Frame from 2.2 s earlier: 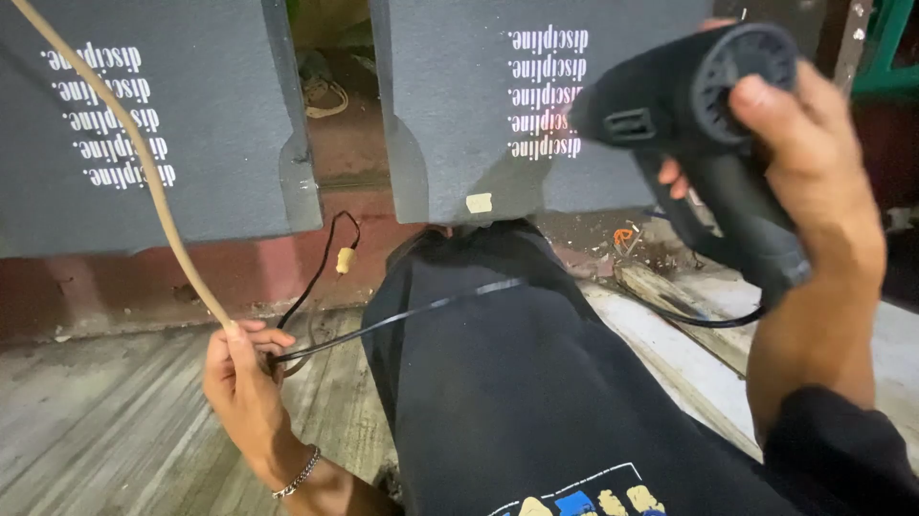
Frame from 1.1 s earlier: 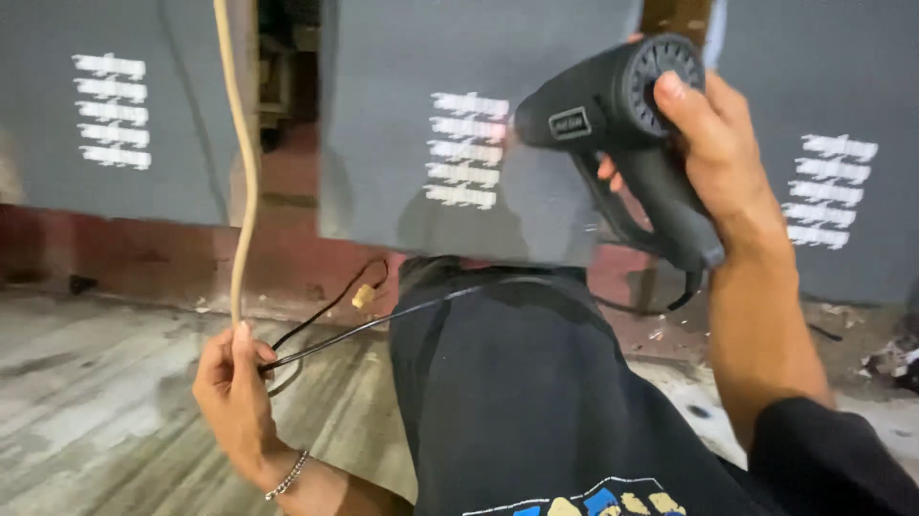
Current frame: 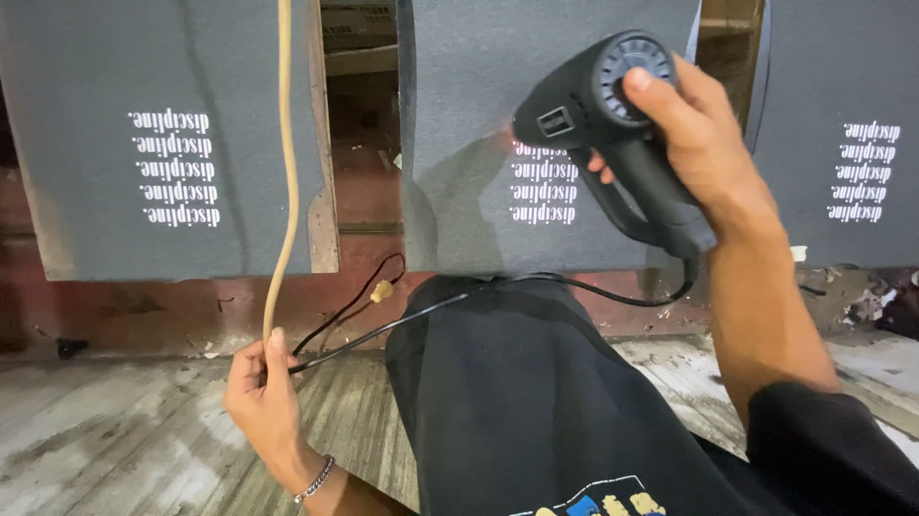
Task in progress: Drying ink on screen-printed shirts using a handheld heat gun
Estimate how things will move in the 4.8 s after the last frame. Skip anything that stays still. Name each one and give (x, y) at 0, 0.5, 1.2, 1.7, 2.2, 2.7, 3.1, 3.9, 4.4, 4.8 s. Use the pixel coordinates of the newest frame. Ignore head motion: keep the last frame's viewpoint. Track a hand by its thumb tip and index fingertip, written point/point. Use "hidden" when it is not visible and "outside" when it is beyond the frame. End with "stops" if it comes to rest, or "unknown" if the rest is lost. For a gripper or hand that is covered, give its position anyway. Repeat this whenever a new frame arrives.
black heat gun: (615, 126) (622, 122) (620, 127) (672, 151) (695, 168) (666, 177) (692, 161) (639, 167) (645, 193) (682, 195)
beige extension cord: (292, 179) (285, 175) (292, 181) (300, 178) (312, 186) (312, 195) (321, 186) (325, 193) (329, 196) (338, 189)
left hand: (276, 335)/(287, 346) (269, 327)/(275, 340) (272, 333)/(278, 344) (286, 321)/(295, 330) (290, 325)/(296, 333) (295, 336)/(300, 340) (306, 326)/(313, 331) (304, 330)/(308, 336) (312, 328)/(318, 335) (319, 322)/(328, 334)
right hand: (622, 76)/(609, 88) (634, 76)/(621, 90) (634, 78)/(612, 80) (693, 111)/(668, 110) (722, 129)/(703, 118) (685, 135)/(659, 119) (722, 119)/(700, 133) (655, 130)/(629, 105) (657, 158)/(632, 124) (695, 158)/(671, 127)

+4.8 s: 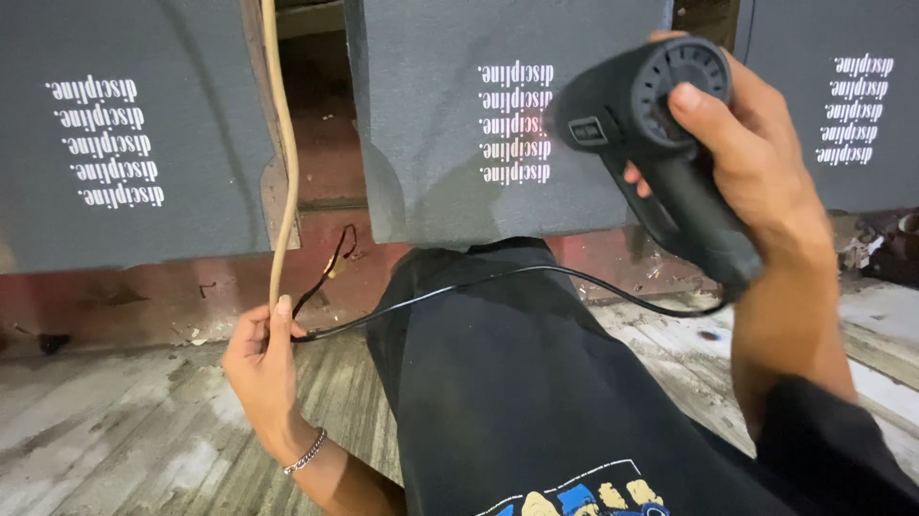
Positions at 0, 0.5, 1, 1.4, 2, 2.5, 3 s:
black heat gun: (658, 138) (645, 160) (641, 178) (643, 179) (643, 208) (665, 193) (691, 195)
beige extension cord: (290, 158) (254, 165) (256, 166) (277, 164) (270, 153) (253, 151) (276, 110)
left hand: (283, 302)/(295, 314) (246, 320)/(257, 319) (252, 323)/(263, 322) (259, 310)/(268, 312) (258, 298)/(258, 287) (257, 295)/(248, 284) (297, 265)/(284, 249)
right hand: (670, 92)/(645, 61) (659, 128)/(626, 83) (640, 158)/(608, 103) (642, 158)/(613, 102) (646, 188)/(614, 134) (674, 162)/(653, 115) (721, 169)/(693, 110)

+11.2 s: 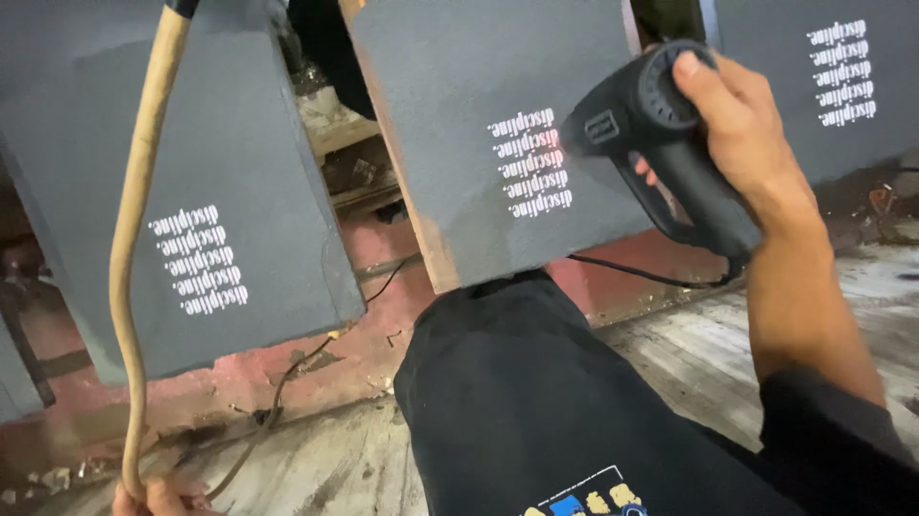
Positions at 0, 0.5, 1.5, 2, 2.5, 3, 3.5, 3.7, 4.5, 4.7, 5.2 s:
black heat gun: (658, 138) (594, 158) (627, 153) (667, 150) (629, 183) (597, 198) (655, 195) (608, 219) (610, 231) (671, 207) (629, 173)
beige extension cord: hidden (153, 256) (159, 246) (152, 235) (144, 239) (154, 240) (152, 241) (156, 240) (148, 253) (142, 254) (156, 304)
right hand: (673, 51)/(656, 88) (599, 86)/(572, 90) (639, 96)/(615, 98) (687, 78)/(668, 105) (644, 125)/(611, 125) (609, 142)/(576, 136) (676, 134)/(648, 135) (621, 168)/(591, 151) (621, 182)/(589, 166) (695, 155)/(663, 151) (698, 110)/(636, 101)

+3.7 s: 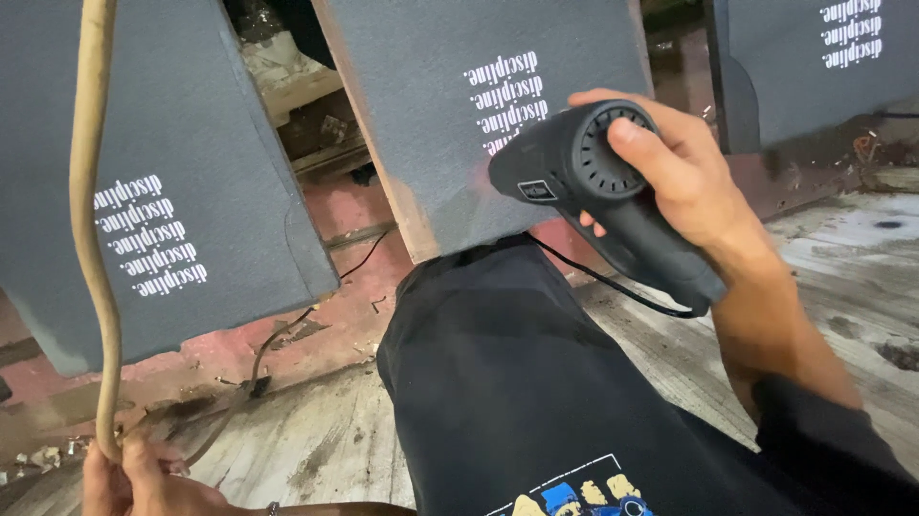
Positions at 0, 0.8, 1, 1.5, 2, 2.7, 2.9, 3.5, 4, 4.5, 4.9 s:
black heat gun: (597, 186) (600, 200) (667, 171) (622, 133) (229, 172) outside outside outside outside outside outside
beige extension cord: (82, 222) (74, 238) (68, 239) (96, 294) (20, 272) outside outside outside outside outside outside
left hand: (132, 439)/(133, 418) (138, 444)/(129, 415) (136, 439)/(123, 412) (126, 475)/(89, 468) outside outside outside outside outside outside outside
right hand: (614, 128)/(578, 107) (614, 145)/(577, 125) (698, 111)/(660, 105) (708, 56)/(632, 46) (210, 98)/(213, 88) outside outside outside outside outside outside

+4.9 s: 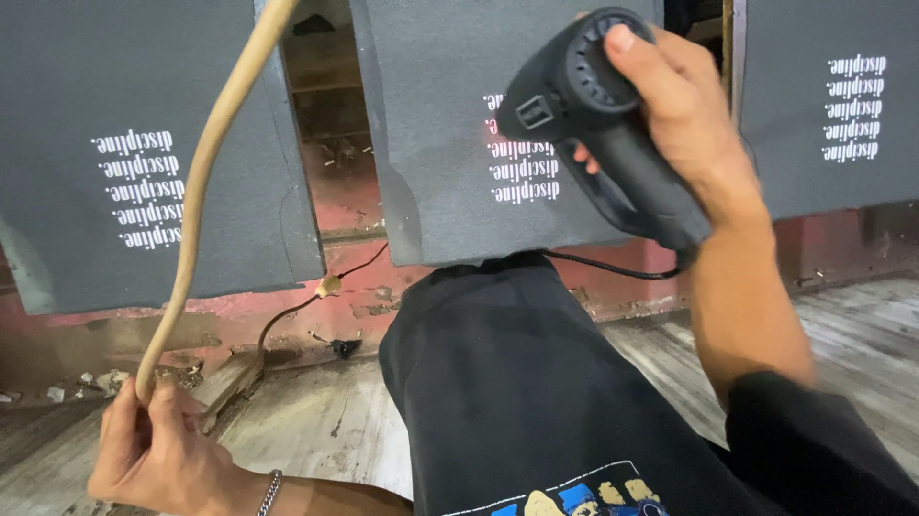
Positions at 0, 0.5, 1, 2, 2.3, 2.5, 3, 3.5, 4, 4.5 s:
black heat gun: (596, 118) (603, 119) (669, 127) (579, 163) (644, 159) (649, 168) (637, 176) (583, 201) (595, 206) (652, 222)
beige extension cord: (195, 189) (206, 191) (211, 188) (215, 203) (188, 201) (200, 197) (186, 200) (199, 190) (204, 174) (196, 169)
left hand: (170, 384)/(150, 370) (168, 357)/(146, 362) (175, 356)/(149, 357) (180, 378)/(156, 375) (177, 376)/(161, 371) (171, 360)/(148, 360) (167, 364)/(155, 360) (173, 350)/(144, 346) (169, 328)/(134, 325) (166, 322)/(132, 317)
right hand: (608, 31)/(593, 83) (620, 41)/(608, 85) (694, 46)/(674, 93) (590, 91)/(552, 99) (665, 93)/(639, 114) (670, 104)/(638, 120) (655, 119)/(620, 111) (590, 147)/(556, 131) (606, 157)/(573, 137) (664, 169)/(630, 157)

